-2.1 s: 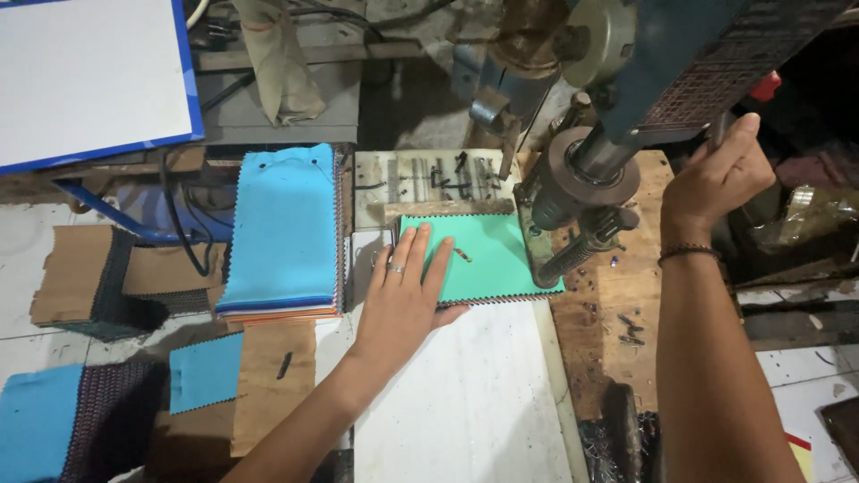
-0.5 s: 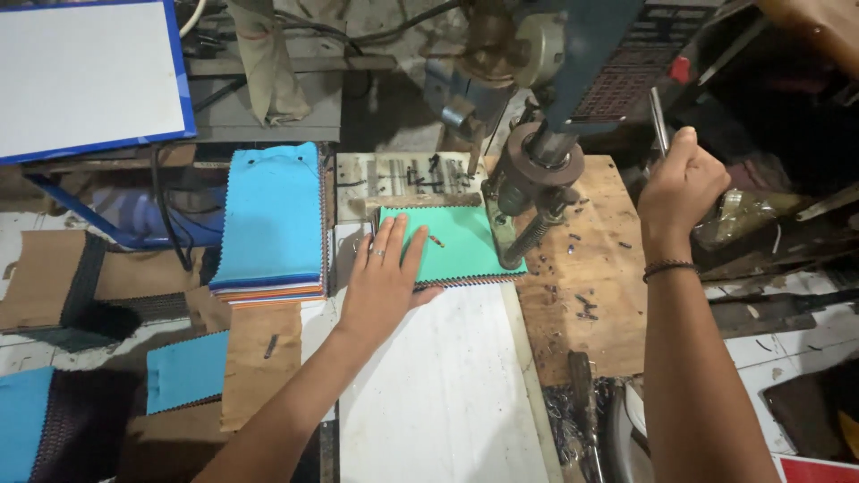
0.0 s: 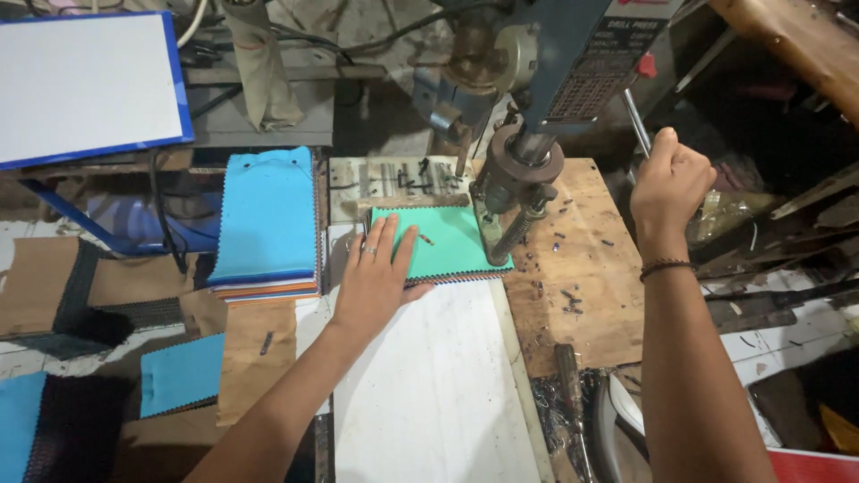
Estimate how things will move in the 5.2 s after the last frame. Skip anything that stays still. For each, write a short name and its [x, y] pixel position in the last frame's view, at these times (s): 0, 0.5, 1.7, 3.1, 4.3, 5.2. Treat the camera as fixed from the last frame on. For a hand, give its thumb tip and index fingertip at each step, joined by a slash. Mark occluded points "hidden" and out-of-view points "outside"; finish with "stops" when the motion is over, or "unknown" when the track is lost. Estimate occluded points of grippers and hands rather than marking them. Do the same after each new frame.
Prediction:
green and blue fabric swatch stack: [436, 244] [435, 244] [436, 239] [438, 240] [435, 315] [428, 451]
drill press feed lever with red knobs: [638, 123] [639, 121] [625, 133] [647, 67] [631, 137] [631, 137]
black binder clip: [354, 241] [353, 243] [356, 239] hidden hidden outside
left hand: [432, 288]/[412, 227] [432, 287]/[411, 226] [434, 281]/[413, 223] [421, 283]/[412, 227] [418, 361]/[411, 345] [488, 402]/[443, 378]
right hand: [673, 134]/[665, 185] [678, 133]/[663, 187] [640, 125]/[623, 159] outside [562, 391]/[567, 349] [603, 451]/[671, 415]

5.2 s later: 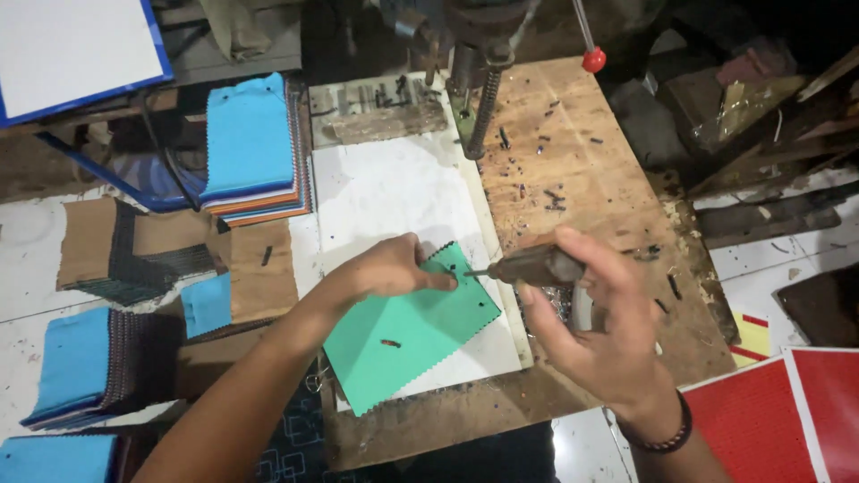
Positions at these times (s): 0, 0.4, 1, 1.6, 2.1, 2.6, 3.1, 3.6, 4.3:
green and blue fabric swatch stack: [407, 330] [410, 334] [409, 327] [406, 326] [409, 326] [406, 332] [420, 328] [412, 287] [447, 312]
brown-handled screwdriver: [517, 268] [509, 274] [485, 270] [471, 259] [556, 256] [566, 288] stops
black binder clip: [319, 378] [320, 380] [322, 377] [321, 376] [325, 377] [322, 379] [329, 371] [373, 385] [434, 405]
left hand: [457, 285]/[419, 271] [453, 273]/[440, 280] [446, 269]/[435, 255] [442, 267]/[434, 252] [441, 268]/[435, 253] [444, 278]/[440, 255] [378, 347]/[360, 295] [409, 363]/[424, 339] [418, 322]/[407, 323]
right hand: [525, 288]/[566, 236] [515, 298]/[553, 251] [482, 296]/[499, 258] [466, 282]/[476, 244] [534, 263]/[544, 207] [423, 274]/[427, 252] [449, 266]/[462, 254] [489, 239]/[474, 222] [470, 338]/[495, 321]

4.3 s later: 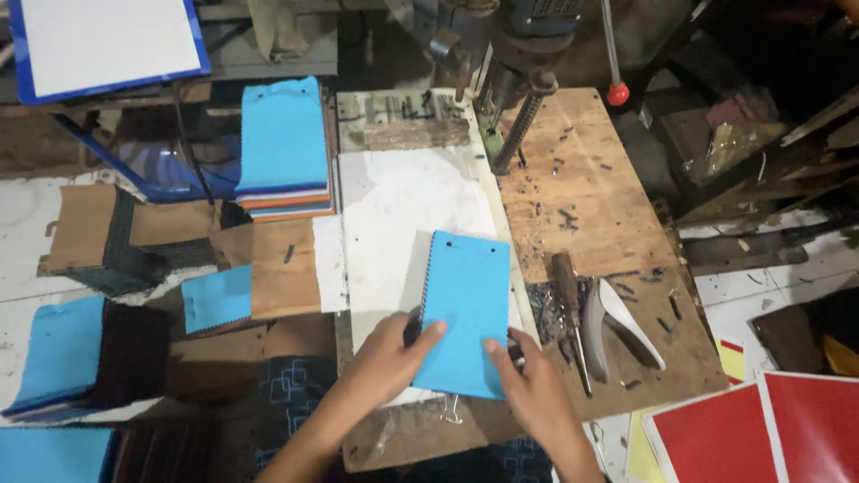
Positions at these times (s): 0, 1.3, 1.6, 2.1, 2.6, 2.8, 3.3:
green and blue fabric swatch stack: [466, 314] [423, 382] [286, 179] [268, 112] [271, 119] stops
black binder clip: [451, 404] hidden hidden [285, 178] [288, 185] [278, 184] [293, 265]
left hand: [442, 321]/[424, 322] [407, 421]/[401, 375] [259, 205]/[241, 171] [238, 121]/[233, 127] [248, 125]/[231, 128] [249, 125]/[229, 132] [256, 135]/[240, 136]
right hand: [491, 339]/[508, 326] [443, 432]/[459, 388] [255, 170]/[327, 142] [250, 98]/[298, 106] [327, 123]/[337, 161] [257, 174]/[268, 220] [289, 273]/[289, 326]

